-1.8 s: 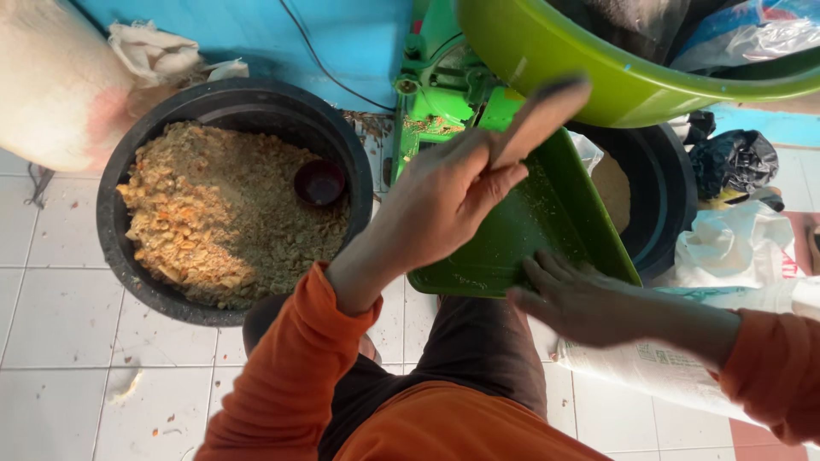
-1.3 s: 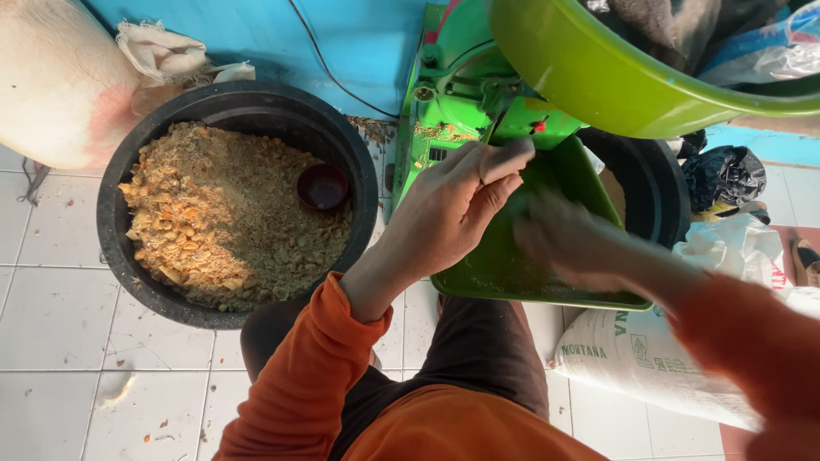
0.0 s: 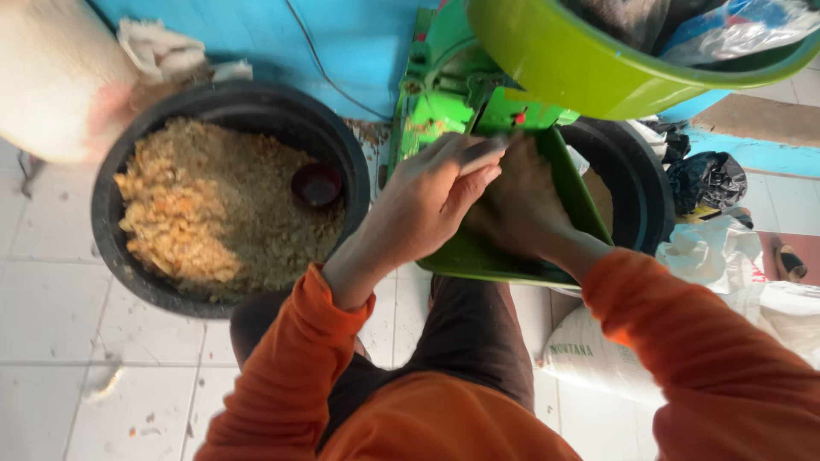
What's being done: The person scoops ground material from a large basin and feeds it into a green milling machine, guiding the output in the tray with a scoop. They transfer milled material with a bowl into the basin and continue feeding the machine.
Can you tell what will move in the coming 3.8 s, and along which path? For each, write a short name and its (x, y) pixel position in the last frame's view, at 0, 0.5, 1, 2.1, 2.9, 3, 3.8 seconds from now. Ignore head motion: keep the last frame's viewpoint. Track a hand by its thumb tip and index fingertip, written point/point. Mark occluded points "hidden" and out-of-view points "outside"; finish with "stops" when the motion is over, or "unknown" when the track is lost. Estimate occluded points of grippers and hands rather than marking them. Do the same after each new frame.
wooden spatula: (480, 156) (545, 240) (527, 207) (555, 210) (572, 210) (562, 230) (553, 147)
left hand: (496, 169)/(500, 140) (532, 243)/(551, 214) (493, 232)/(503, 196) (496, 232)/(495, 218) (487, 225)/(483, 216) (489, 223)/(479, 217) (503, 219)/(487, 218)
right hand: (470, 205)/(482, 157) (561, 336)/(584, 301) (531, 237)/(546, 232) (570, 249)/(565, 226) (643, 277)/(638, 266) (628, 284)/(623, 272) (623, 230)/(622, 224)

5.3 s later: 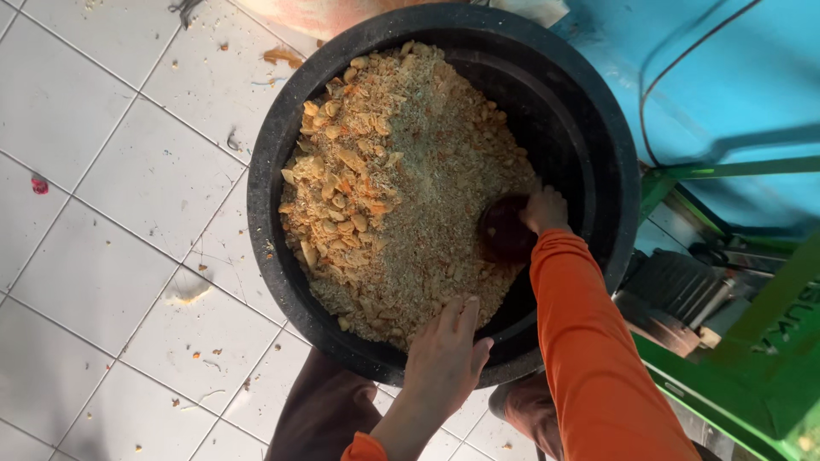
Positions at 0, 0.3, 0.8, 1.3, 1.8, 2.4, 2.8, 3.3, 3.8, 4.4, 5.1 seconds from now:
black bowl with red interior: (507, 228) (491, 284) (489, 113) (476, 166) (487, 128) (482, 241) (503, 178) (514, 268) (492, 134) (480, 231) (491, 166)
left hand: (489, 344)/(470, 297) (490, 341)/(471, 299) (494, 351)/(475, 306) (497, 353)/(479, 306) (503, 363)/(484, 315) (523, 367)/(504, 315) (516, 374)/(498, 322) (529, 372)/(512, 321) (525, 375)/(505, 323) stops
right hand: (515, 213)/(529, 177) (489, 275)/(486, 250) (495, 126)/(512, 105) (473, 194)/(476, 137) (490, 160)/(499, 99) (484, 266)/(497, 207) (521, 192)/(485, 144) (505, 273)/(536, 242) (495, 158)/(491, 98) (492, 245)/(470, 199) (499, 198)/(498, 137)

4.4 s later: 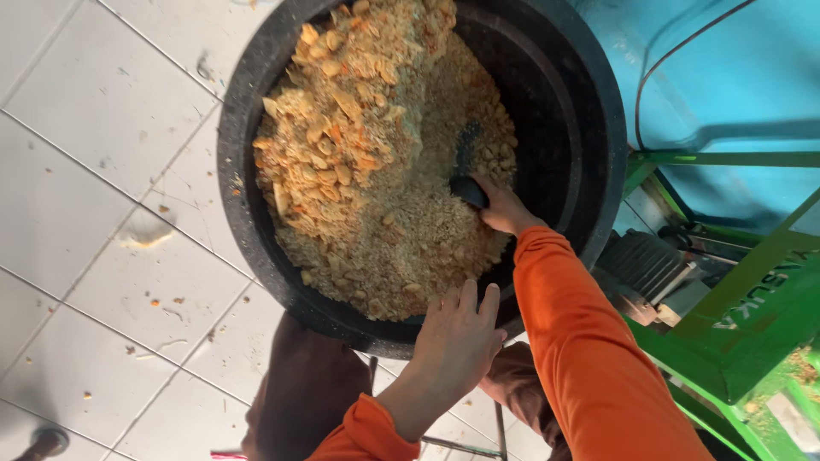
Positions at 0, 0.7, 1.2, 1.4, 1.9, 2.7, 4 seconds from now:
black bowl with red interior: (469, 192) (491, 125) (480, 203) (490, 209) (491, 252) (487, 258) (509, 348)
left hand: (501, 337)/(488, 284) (499, 336)/(485, 289) (498, 339)/(486, 286) (501, 336)/(487, 282) (493, 353)/(484, 298) (476, 267)/(446, 217) (589, 378)/(582, 275)
right hand: (476, 209)/(459, 160) (489, 161)/(498, 96) (475, 222)/(482, 175) (483, 217)/(493, 184) (475, 225)/(482, 207) (540, 241)/(497, 220) (614, 358)/(541, 300)

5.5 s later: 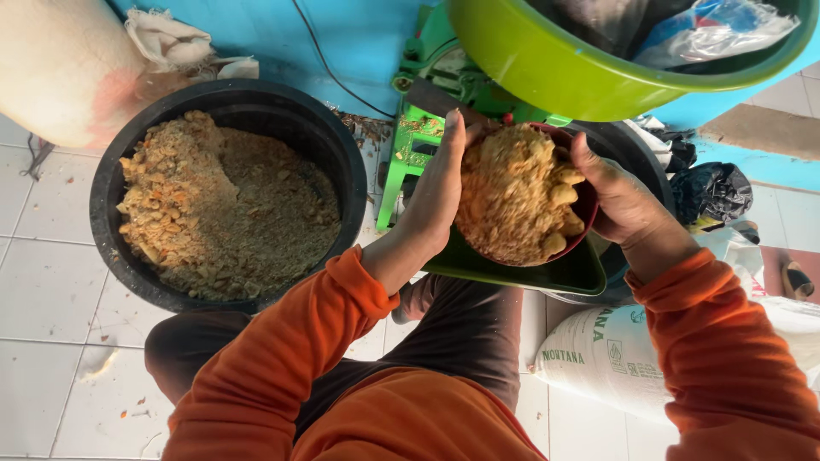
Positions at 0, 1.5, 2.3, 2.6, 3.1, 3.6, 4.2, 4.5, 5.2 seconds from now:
wooden spatula: (451, 108) (451, 108) (451, 108) (451, 108) (451, 108) (451, 108) (451, 108) (451, 108) (598, 172)
black bowl with red interior: (528, 196) (540, 184) (565, 181) (548, 187) (507, 151) (386, 103) (274, 204) (312, 197) (302, 167)
left hand: (450, 118)/(491, 123) (445, 144)/(458, 140) (463, 165)/(469, 132) (476, 181)/(472, 136) (431, 153)/(436, 121) (318, 140)/(328, 150) (246, 219)/(261, 229) (290, 185)/(287, 170) (463, 213)/(451, 187)
right hand: (585, 136)/(526, 138) (522, 249)/(570, 183) (546, 271)/(621, 210) (536, 273)/(602, 205) (579, 199)/(583, 160) (469, 199)/(456, 170) (509, 220)/(506, 206) (616, 167)/(637, 147) (669, 202)/(672, 187)

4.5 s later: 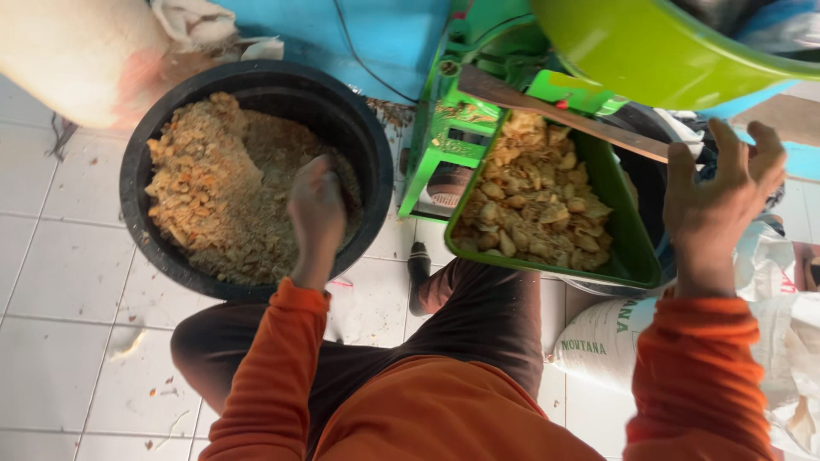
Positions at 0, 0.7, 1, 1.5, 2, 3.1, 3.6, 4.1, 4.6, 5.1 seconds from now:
wooden spatula: (570, 119) (647, 150) (671, 206) (648, 170) (620, 170) (616, 178) (666, 184) (625, 205) (622, 204) (636, 210)
black bowl with red interior: (341, 182) (330, 151) stops
left hand: (329, 170)/(326, 154) (508, 202)/(494, 175) (505, 207)/(493, 174) (501, 212)/(496, 176) (506, 215)/(502, 180) (502, 213)/(499, 191) (520, 178)/(518, 142) (510, 186)/(496, 167) (513, 187)/(493, 180) (515, 193)/(498, 180)
right hand: (676, 158)/(702, 137) (733, 195)/(735, 180) (761, 230)/(772, 234) (700, 179)/(753, 198) (645, 168)/(704, 189) (629, 186)/(675, 195) (689, 196)/(749, 215) (631, 229)/(678, 250) (633, 235)/(674, 249) (663, 232)/(711, 246)

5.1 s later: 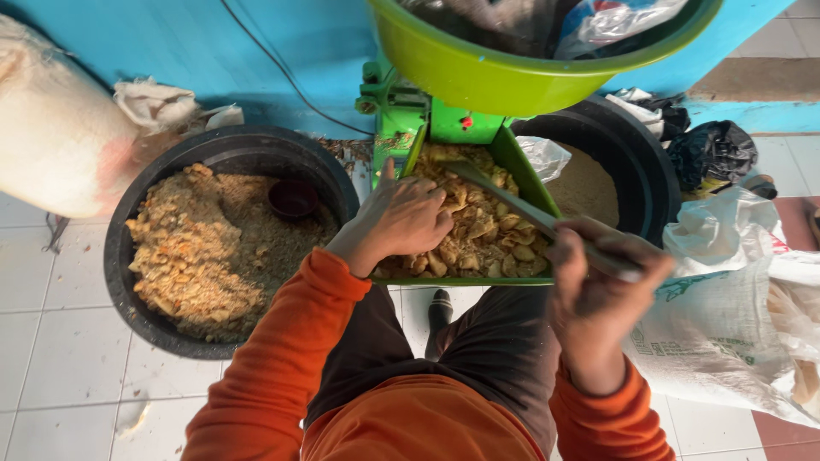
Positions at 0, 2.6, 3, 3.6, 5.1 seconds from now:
wooden spatula: (532, 214) hidden (562, 191) (552, 219) (590, 246)
black bowl with red interior: (293, 197) (280, 242) (277, 249) (291, 195) (473, 170)
left hand: (449, 211)/(434, 201) (260, 249)/(242, 251) (252, 271)/(232, 257) (229, 222)/(237, 185) (440, 189)/(459, 174)

